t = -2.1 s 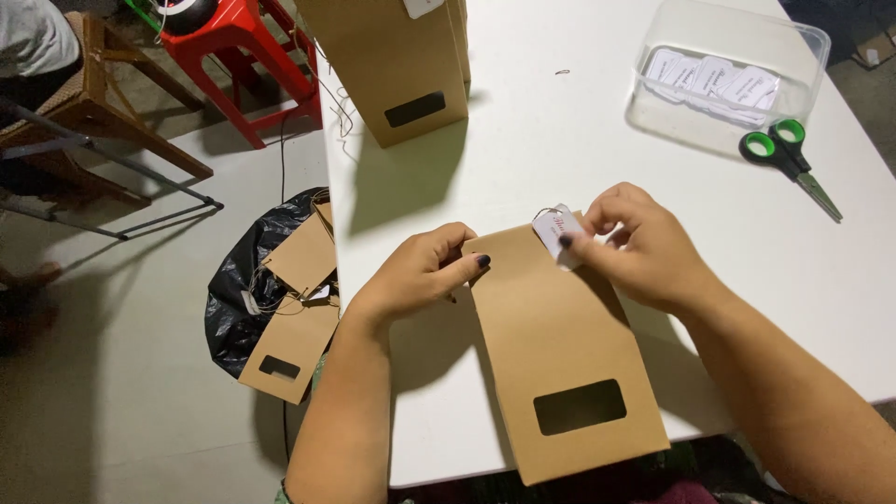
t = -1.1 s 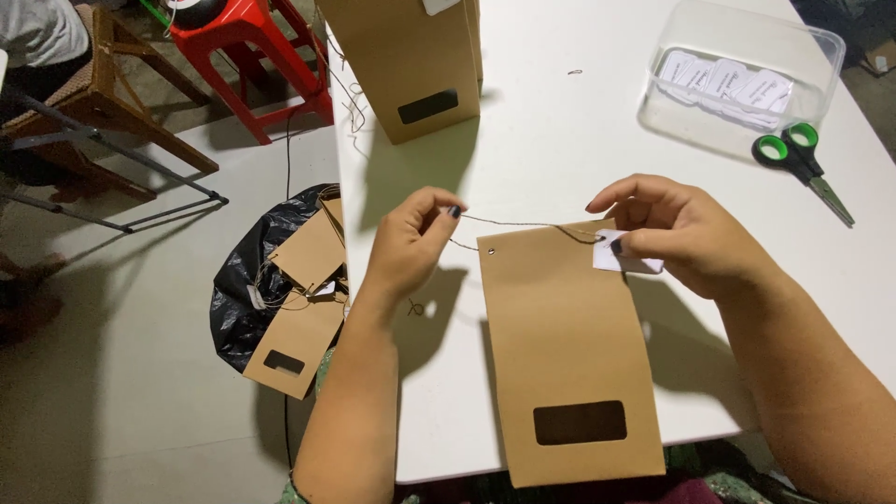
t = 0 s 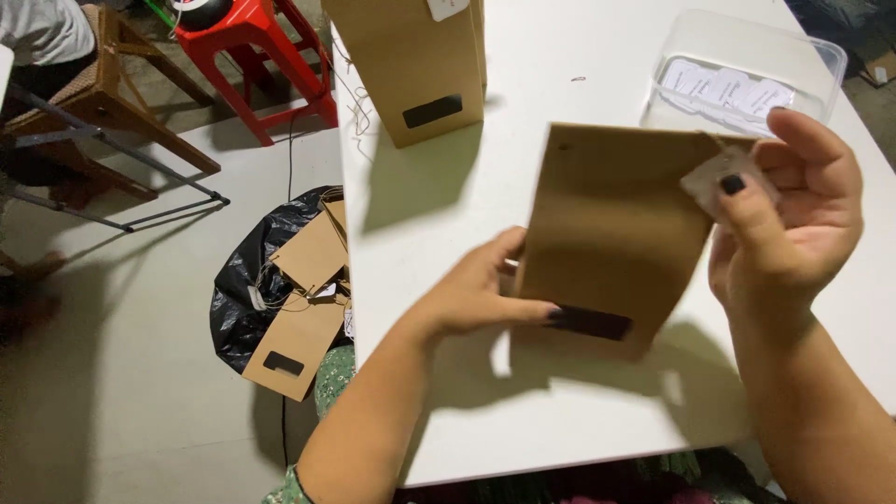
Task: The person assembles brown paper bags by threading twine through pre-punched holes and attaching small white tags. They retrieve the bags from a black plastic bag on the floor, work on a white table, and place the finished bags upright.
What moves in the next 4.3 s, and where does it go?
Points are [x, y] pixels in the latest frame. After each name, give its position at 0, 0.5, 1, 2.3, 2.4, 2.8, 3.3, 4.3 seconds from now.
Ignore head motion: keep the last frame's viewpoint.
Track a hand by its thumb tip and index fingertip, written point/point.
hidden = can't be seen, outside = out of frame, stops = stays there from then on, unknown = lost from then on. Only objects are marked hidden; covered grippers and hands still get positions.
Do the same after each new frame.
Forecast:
brown paper window bag with twine and tag: [616, 241] [439, 114] [421, 52] stops
brown paper window bag with twine and tag: [294, 346] [294, 346] [294, 346] [294, 346] [294, 346] [294, 346] [289, 357] [416, 401]
brown paper window bag with twine loop handle: [311, 252] [311, 252] [311, 252] [311, 252] [311, 252] [306, 254] [278, 264] [545, 345]
left hand: [552, 308]/[561, 237] [439, 181]/[395, 122] [414, 139]/[380, 94] [300, 292]/[289, 305] [302, 279]/[286, 289] [316, 280]/[288, 290] [283, 296]/[275, 313] [481, 229]/[498, 259]
right hand: [734, 182]/[786, 122] [550, 270]/[550, 227] [555, 269]/[552, 231] [567, 241]/[563, 222] [570, 238]/[565, 220] [586, 237]/[580, 219] [594, 229]/[589, 216] [652, 178]/[574, 197]

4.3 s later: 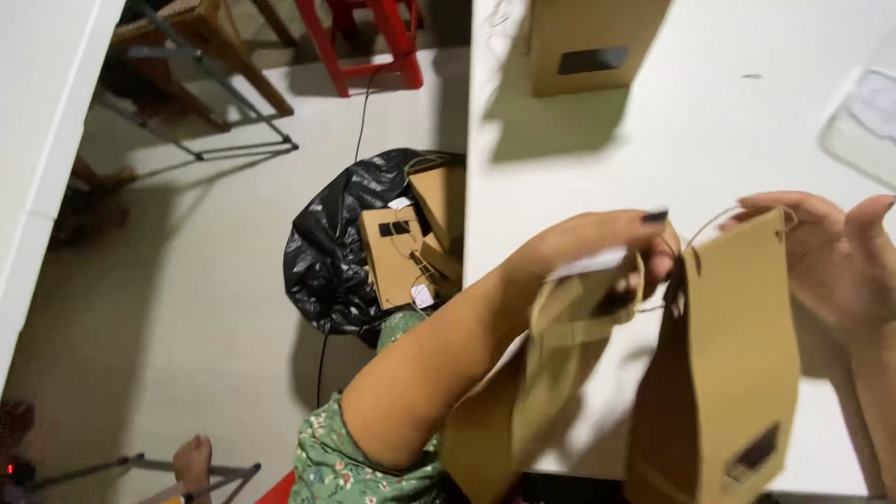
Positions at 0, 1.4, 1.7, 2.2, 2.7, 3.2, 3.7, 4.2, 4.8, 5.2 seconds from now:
brown paper window bag with twine and tag: [529, 385] [609, 303] [608, 311] [634, 373] [580, 377] [567, 396] [606, 391] [611, 367] [717, 389] [690, 378]
brown paper window bag with twine loop handle: [721, 361] outside outside outside outside outside outside stops
left hand: [662, 222]/[669, 257] [614, 216]/[625, 182] [624, 217]/[642, 171] [684, 304]/[701, 282] [618, 231]/[644, 229] [615, 269]/[642, 248] [668, 270]/[678, 256] [629, 179]/[643, 191] [563, 325]/[551, 312] [696, 212]/[676, 215]
right hand: [881, 200]/[748, 205] outside [772, 314]/[771, 237] [729, 308]/[740, 222] [703, 347]/[733, 273] outside [777, 333]/[782, 269] [583, 357]/[570, 323] [664, 376]/[651, 353] [706, 239]/[726, 205]

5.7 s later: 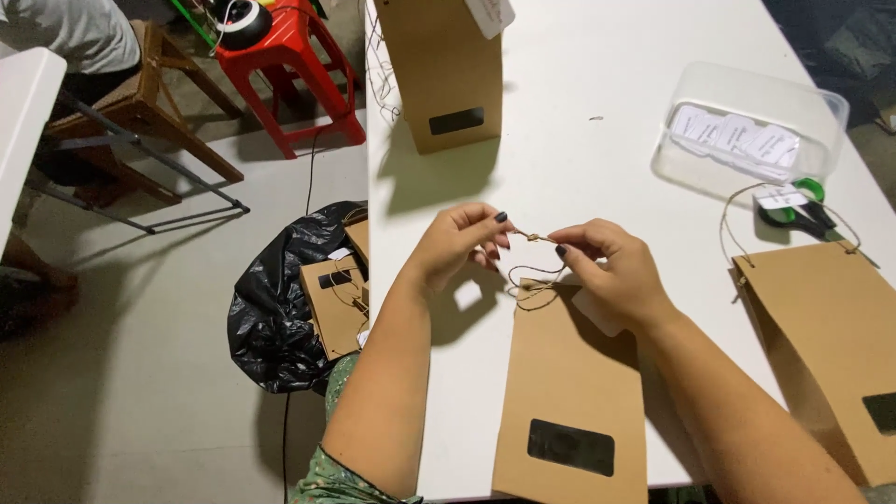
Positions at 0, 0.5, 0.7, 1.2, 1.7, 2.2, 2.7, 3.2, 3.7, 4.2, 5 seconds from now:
left hand: [510, 219]/[510, 230] [526, 249]/[532, 244] [537, 250]/[530, 241] [526, 253]/[522, 259] [526, 276]/[518, 287] [528, 285]/[512, 300] [525, 275]/[519, 283] [528, 280]/[521, 290] [525, 282]/[517, 290] [526, 274]/[524, 282] [524, 242]/[537, 253]
right hand: [564, 249]/[553, 237] [553, 256]/[545, 247] [554, 255]/[550, 251] [550, 259]/[542, 259] [543, 285]/[536, 279] [535, 293]/[545, 295] [542, 277]/[538, 278] [544, 283]/[547, 285] [546, 278]/[541, 280] [554, 271]/[547, 267] [603, 233]/[595, 226]

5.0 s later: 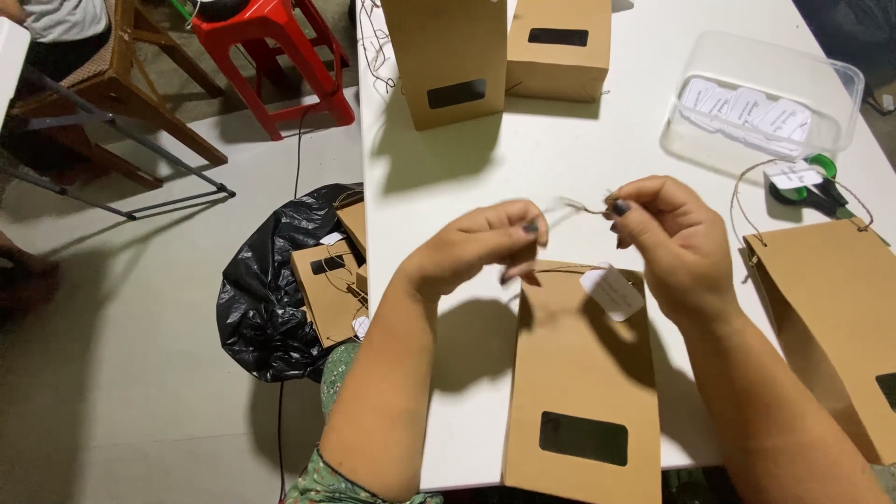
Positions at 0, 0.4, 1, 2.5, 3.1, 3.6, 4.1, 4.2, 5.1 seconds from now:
brown paper window bag with twine and tag: [584, 382] [583, 382] [584, 378] [578, 368] [595, 342] [589, 375] [607, 296] [604, 293] [664, 242]
left hand: [535, 224]/[547, 236] [467, 195]/[414, 134] [522, 304]/[529, 271] [535, 253]/[534, 250] [531, 229]/[525, 229] [533, 203]/[543, 220] [539, 219]/[539, 238] [538, 217]/[543, 236] [527, 248]/[529, 261]
right hand: [616, 214]/[608, 206] [559, 271]/[555, 270] [614, 212]/[612, 210] [656, 195]/[658, 180] [592, 222]/[610, 193] [568, 259]/[571, 211] [677, 180]/[703, 159] [679, 181]/[705, 158] [794, 151]/[846, 150]

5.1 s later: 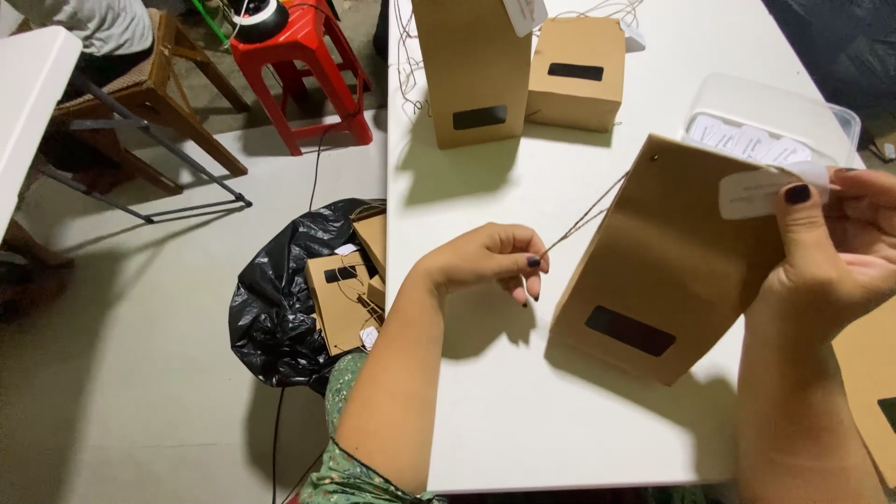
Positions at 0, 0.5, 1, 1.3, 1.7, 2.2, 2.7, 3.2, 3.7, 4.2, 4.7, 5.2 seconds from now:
brown paper window bag with twine and tag: [669, 259] [624, 309] [593, 334] [583, 330] [566, 340] [559, 329] [557, 334] [543, 318] [633, 266] [680, 226] [708, 206] [601, 287]
left hand: [539, 260]/[541, 273] [524, 245]/[531, 131] [551, 238]/[565, 243] [540, 230]/[548, 242] [541, 230]/[540, 241] [534, 228]/[530, 234] [523, 233]/[523, 240] [515, 224]/[514, 228] [531, 216]/[534, 236] [529, 245]/[535, 263] [528, 230]/[520, 244] [474, 227]/[473, 111]
right hand: [791, 180]/[838, 180] [705, 225]/[738, 211] [688, 206]/[680, 174] [621, 253]/[611, 237] [580, 281]/[583, 239] [592, 254]/[637, 205] [587, 256]/[621, 211] [632, 215]/[636, 196] [668, 211]/[713, 160] [757, 176]/[807, 145] [782, 173]/[826, 156] [650, 235]/[690, 176]

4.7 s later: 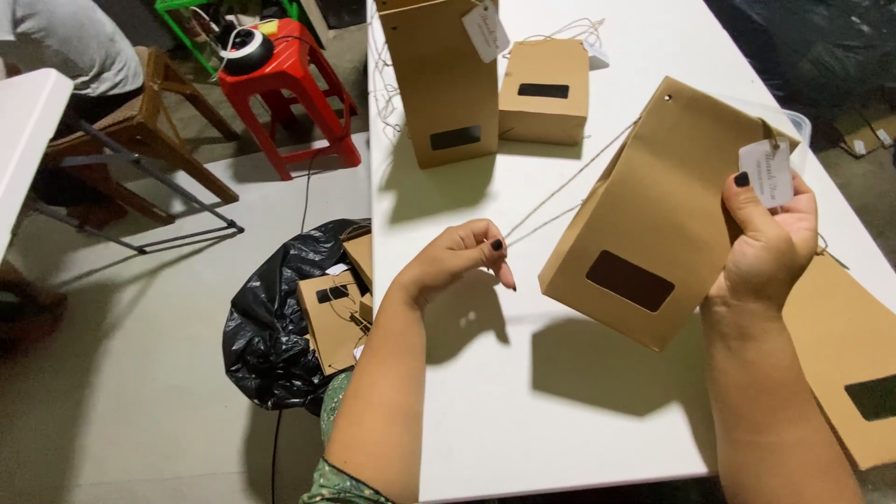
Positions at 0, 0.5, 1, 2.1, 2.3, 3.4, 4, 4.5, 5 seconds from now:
brown paper window bag with twine and tag: [668, 213] [576, 294] [616, 250] [456, 154] [449, 137] [441, 125] [445, 120] [440, 105] [445, 102]
brown paper window bag with loose twine loops: [545, 88] [545, 88] [545, 88] [545, 88] [545, 88] [569, 226] [569, 305] [561, 328] [568, 328]
left hand: [504, 243]/[499, 257] [445, 243]/[441, 137] [569, 259]/[569, 206] [451, 223]/[416, 171] [446, 208]/[411, 159] [442, 195]/[396, 156] [428, 193]/[407, 161] [428, 172]/[406, 146] [481, 268]/[477, 254]
right hand: [732, 179]/[772, 162] [617, 242]/[649, 186] [680, 205]/[735, 175] [547, 271]/[545, 251] [540, 241]/[540, 220] [576, 297]/[567, 255] [567, 313]/[564, 265] [556, 339]/[548, 290] [567, 333]/[558, 285]

